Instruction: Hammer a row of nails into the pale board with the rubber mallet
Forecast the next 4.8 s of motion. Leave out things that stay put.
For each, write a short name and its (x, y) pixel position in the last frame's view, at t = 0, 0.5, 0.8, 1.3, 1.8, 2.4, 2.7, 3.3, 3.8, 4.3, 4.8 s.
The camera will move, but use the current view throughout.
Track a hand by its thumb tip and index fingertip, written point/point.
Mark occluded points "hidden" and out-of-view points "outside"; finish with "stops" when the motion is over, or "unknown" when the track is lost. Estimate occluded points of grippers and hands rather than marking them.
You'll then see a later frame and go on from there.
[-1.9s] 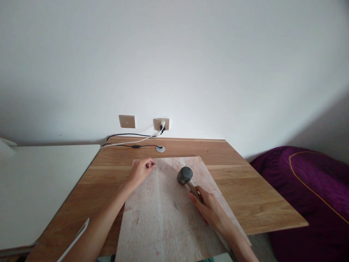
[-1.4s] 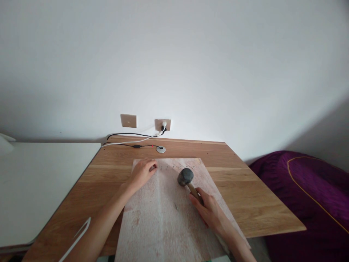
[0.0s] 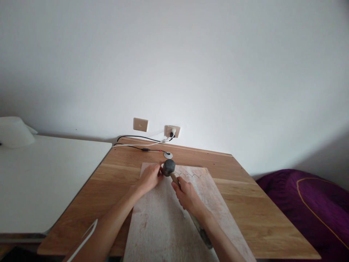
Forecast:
rubber mallet: (176, 180) (175, 180) (175, 180) (176, 181) (176, 180) (177, 180) (195, 194) (200, 201) stops
small metal nail: (183, 215) (183, 215) (183, 215) (183, 215) (183, 215) (183, 215) (183, 215) (182, 214) (180, 213) (167, 186) (158, 166)
left hand: (159, 175)/(165, 168) (159, 174)/(165, 169) (159, 174)/(164, 168) (159, 174)/(166, 164) (159, 174)/(166, 164) (160, 174)/(166, 163) (161, 173)/(165, 164) (190, 227)/(189, 227) (178, 211)/(180, 214) (176, 225)/(176, 229) (158, 168)/(160, 166)
right hand: (173, 184)/(175, 189) (174, 184)/(174, 188) (173, 183)/(174, 188) (174, 185)/(175, 189) (174, 184)/(176, 189) (176, 184)/(177, 190) (193, 197)/(193, 206) (199, 203)/(199, 211) stops

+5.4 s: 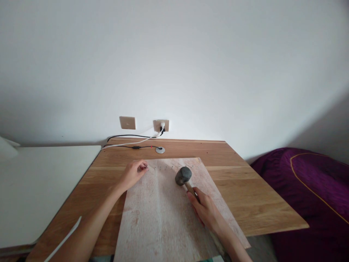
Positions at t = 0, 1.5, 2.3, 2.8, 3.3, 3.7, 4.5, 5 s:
rubber mallet: (191, 190) (163, 171) (160, 172) stops
left hand: (147, 169)/(147, 168) (148, 171)/(151, 163) (146, 171)/(149, 166) (145, 171)/(148, 166) (149, 173)/(149, 163) (146, 170)/(150, 163) (150, 173)/(149, 157) (146, 170)/(150, 157)
right hand: (189, 193)/(191, 201) (161, 174)/(162, 180) (158, 175)/(158, 179) stops

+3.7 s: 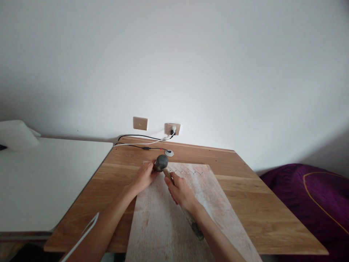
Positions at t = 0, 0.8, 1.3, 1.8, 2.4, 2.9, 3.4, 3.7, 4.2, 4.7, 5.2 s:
rubber mallet: (168, 175) (168, 176) (170, 176) (168, 176) (211, 209) (199, 205) (269, 200) stops
pale wooden board: (182, 210) (182, 210) (182, 210) (182, 210) (182, 210) (182, 210) (187, 205) (202, 203) (245, 200) (250, 197) (250, 197)
left hand: (156, 171)/(160, 164) (160, 175)/(161, 158) (156, 172)/(161, 159) (162, 176)/(158, 154) (158, 166)/(155, 158) (157, 165)/(156, 160) (143, 192)/(141, 180) (164, 194)/(162, 187) (217, 201)/(217, 191) (191, 174)/(189, 172) (186, 164)/(185, 167)
right hand: (166, 178)/(167, 185) (166, 178)/(168, 184) (168, 178)/(170, 184) (166, 178)/(169, 184) (211, 205)/(204, 200) (198, 204)/(195, 200) (211, 260)/(206, 234) outside/(226, 230) (283, 246)/(276, 225) (245, 219)/(238, 212) (208, 201)/(206, 191)

